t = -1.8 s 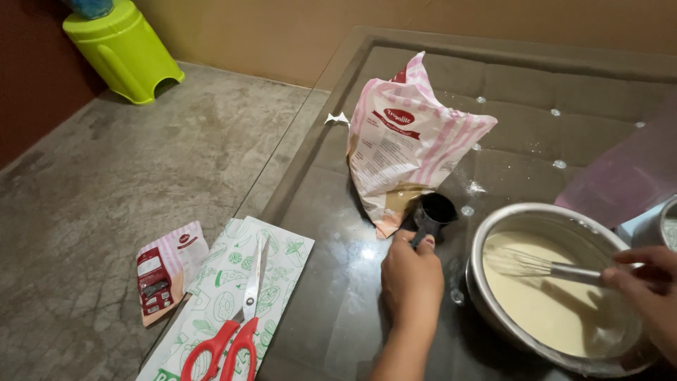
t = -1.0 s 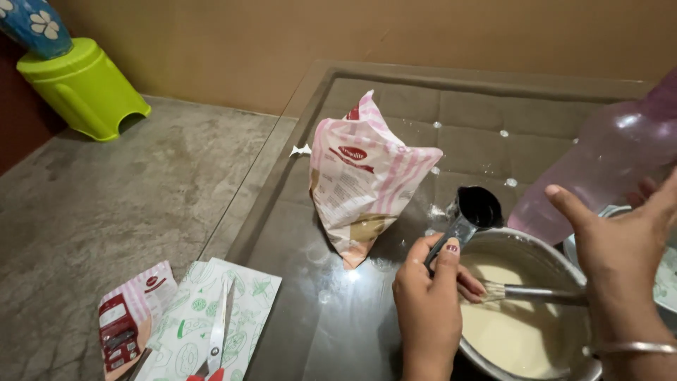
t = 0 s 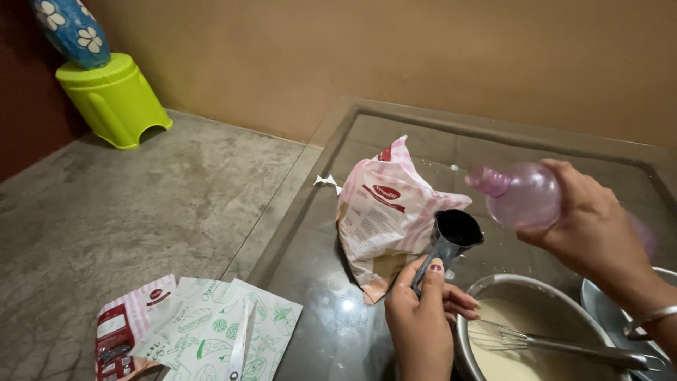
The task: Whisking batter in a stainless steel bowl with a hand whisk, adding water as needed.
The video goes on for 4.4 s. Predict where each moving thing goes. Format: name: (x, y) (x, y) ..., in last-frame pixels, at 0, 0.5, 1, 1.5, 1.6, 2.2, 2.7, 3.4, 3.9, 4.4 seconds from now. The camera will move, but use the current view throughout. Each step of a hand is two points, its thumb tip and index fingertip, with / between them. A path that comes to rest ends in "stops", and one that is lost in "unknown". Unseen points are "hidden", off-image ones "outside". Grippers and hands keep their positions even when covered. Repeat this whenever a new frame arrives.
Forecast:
black measuring spoon set: (451, 239) (444, 239) (444, 242) (444, 245) (444, 244) (447, 243) (455, 251) (506, 286) (523, 298) (508, 291)
pink plastic water bottle: (555, 203) (557, 220) (570, 221) (571, 221) (571, 221) (571, 223) (580, 206) (605, 225) (611, 226) (611, 226)
left hand: (434, 264)/(444, 257) (427, 264)/(440, 261) (427, 267)/(438, 259) (428, 266)/(443, 265) (427, 266)/(443, 265) (428, 266)/(443, 264) (436, 271)/(450, 271) (473, 300)/(482, 300) (482, 309)/(489, 302) (477, 302)/(485, 302)
right hand: (518, 231)/(543, 165) (524, 253)/(528, 182) (536, 257)/(539, 187) (540, 255)/(543, 188) (541, 255)/(544, 188) (534, 258)/(548, 187) (540, 216)/(601, 173) (563, 228)/(642, 205) (600, 306)/(631, 282) (588, 321)/(583, 300)

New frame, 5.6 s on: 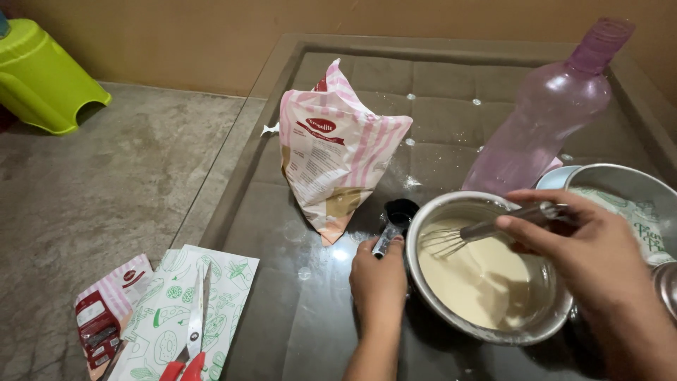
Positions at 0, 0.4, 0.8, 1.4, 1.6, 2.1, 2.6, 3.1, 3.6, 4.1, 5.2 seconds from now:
steel hand whisk: (487, 228) (473, 241) (531, 231) (489, 232) (531, 298) (546, 300) (551, 283) (565, 262) (547, 246) (533, 230) (525, 230)
stainless steel batter bowl: (488, 268) (488, 268) (493, 266) (497, 270) (495, 271) (500, 271) (505, 272) (508, 272) (507, 273) stops
left hand: (394, 238)/(379, 239) (405, 231)/(396, 234) (419, 237)/(413, 221) (422, 239)/(413, 220) (421, 239)/(412, 218) (426, 240)/(415, 216) stops
right hand: (505, 226)/(511, 203) (475, 229)/(474, 238) (531, 226)/(531, 243) (486, 231)/(494, 246) (519, 276)/(524, 285) (528, 278)/(529, 288) (532, 267)/(538, 279) (535, 254)/(543, 268) (531, 240)/(531, 254) (529, 229)/(530, 244) (516, 224)/(521, 243)

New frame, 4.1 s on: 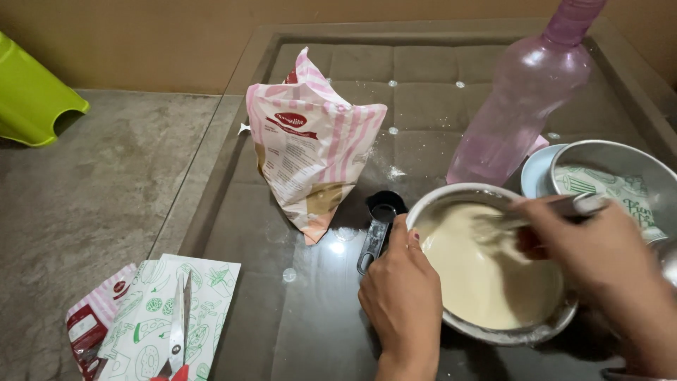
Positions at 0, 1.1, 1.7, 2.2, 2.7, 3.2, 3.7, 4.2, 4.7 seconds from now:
steel hand whisk: (524, 218) (515, 219) (491, 240) (478, 229) (477, 229) (477, 240) (475, 257) (485, 286) (488, 273)
stainless steel batter bowl: (490, 264) (491, 265) (484, 266) (487, 272) (485, 273) (485, 282) stops
right hand: (519, 218)/(522, 233) (505, 213)/(512, 233) (492, 209)/(513, 202) (501, 243)/(535, 203) (502, 218)/(519, 197) (495, 218)/(506, 209) (491, 229)/(492, 229) (492, 264)/(504, 283) (489, 257)/(480, 264)

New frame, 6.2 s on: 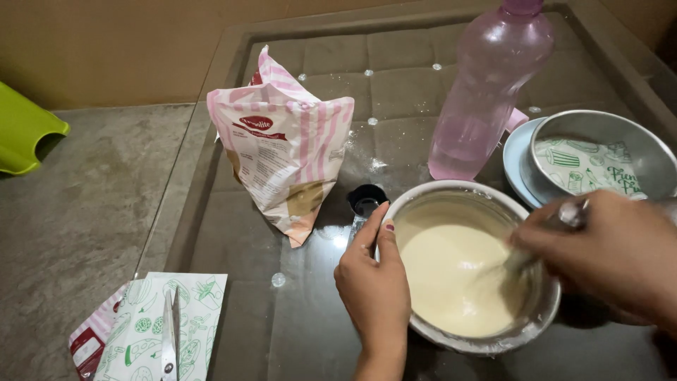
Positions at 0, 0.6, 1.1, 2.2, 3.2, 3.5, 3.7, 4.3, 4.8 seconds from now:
steel hand whisk: (524, 254) (480, 210) (465, 216) (522, 265) (533, 223) (510, 270) (505, 212) (473, 241) (478, 257)
right hand: (495, 243)/(508, 246) (464, 217)/(476, 226) (455, 218)/(465, 230) (503, 234)/(507, 246) (512, 213)/(521, 226) (498, 237)/(506, 249) (487, 205)/(497, 221) (468, 228)/(474, 243) (477, 242)/(478, 252)

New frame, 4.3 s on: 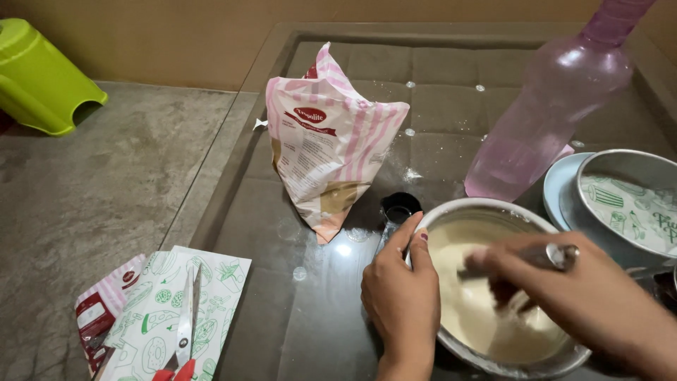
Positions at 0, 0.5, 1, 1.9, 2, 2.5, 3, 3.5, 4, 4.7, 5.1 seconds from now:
steel hand whisk: (502, 265) (506, 281) (523, 298) (515, 296) (569, 298) (569, 270) (567, 256) (548, 247) (531, 242) (547, 302) (540, 310)
left hand: (418, 233)/(416, 213) (416, 234)/(413, 213) (418, 235)/(416, 214) (417, 240)/(414, 215) stops
right hand: (501, 251)/(503, 266) (508, 266)/(505, 276) (521, 273)/(523, 279) (525, 272)/(523, 278) (576, 279)/(571, 284) (547, 248)/(547, 265) (549, 244)/(548, 255) (529, 239)/(524, 247) (512, 240)/(513, 252) (535, 274)/(531, 282) (531, 293)/(529, 295)

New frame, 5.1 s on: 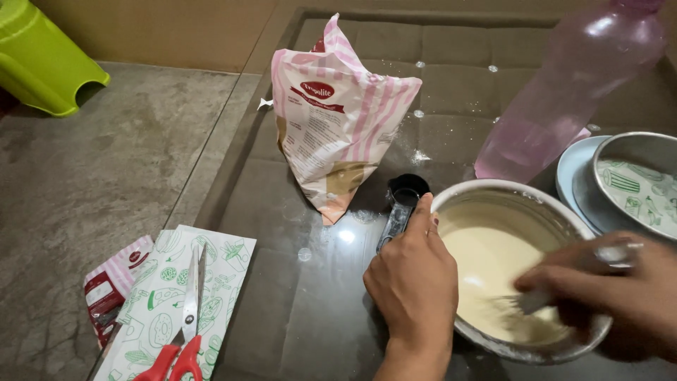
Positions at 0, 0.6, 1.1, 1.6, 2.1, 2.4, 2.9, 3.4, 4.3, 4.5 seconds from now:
steel hand whisk: (550, 291) (585, 265) (589, 250) (573, 228) (561, 223) (578, 278) (592, 265) (585, 254) (553, 264) (510, 232)
right hand: (542, 274)/(539, 276) (572, 251)/(562, 256) (556, 226)/(549, 238) (567, 218)/(556, 234) (555, 217)/(537, 231) (567, 242)/(560, 255) (517, 257)/(517, 257) (540, 245)/(546, 249) (522, 256)/(533, 267) (498, 240)/(500, 241)

